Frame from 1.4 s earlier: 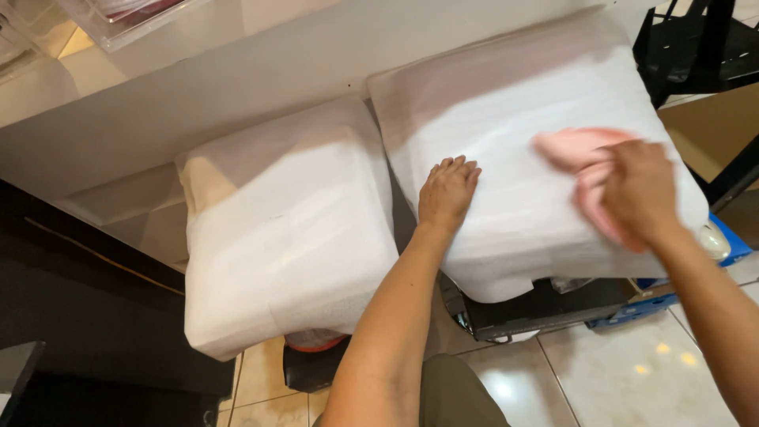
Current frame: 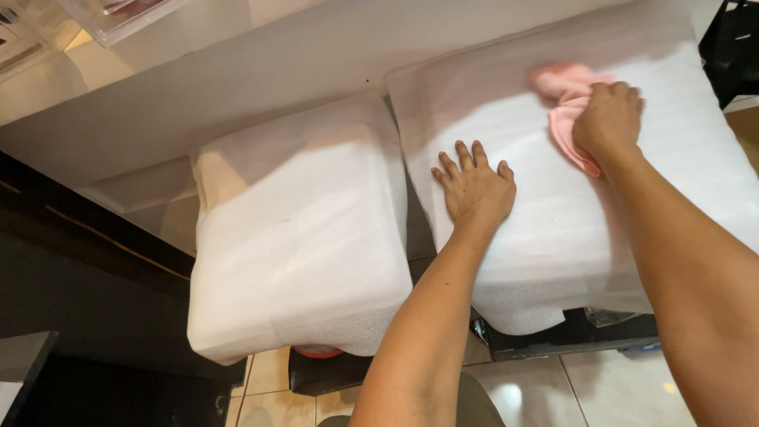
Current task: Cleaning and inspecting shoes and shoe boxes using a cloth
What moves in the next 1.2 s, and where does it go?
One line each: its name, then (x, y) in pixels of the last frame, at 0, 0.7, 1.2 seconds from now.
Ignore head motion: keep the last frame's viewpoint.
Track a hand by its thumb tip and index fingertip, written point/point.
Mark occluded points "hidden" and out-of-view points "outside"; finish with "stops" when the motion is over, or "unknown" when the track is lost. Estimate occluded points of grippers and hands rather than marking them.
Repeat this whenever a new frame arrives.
pink cleaning cloth: (573, 111) (663, 165) (493, 231)
left hand: (504, 164)/(474, 149) (517, 186)/(496, 160) (440, 242)/(424, 209)
right hand: (585, 124)/(583, 104) (678, 166)/(673, 166) (510, 239)/(500, 216)

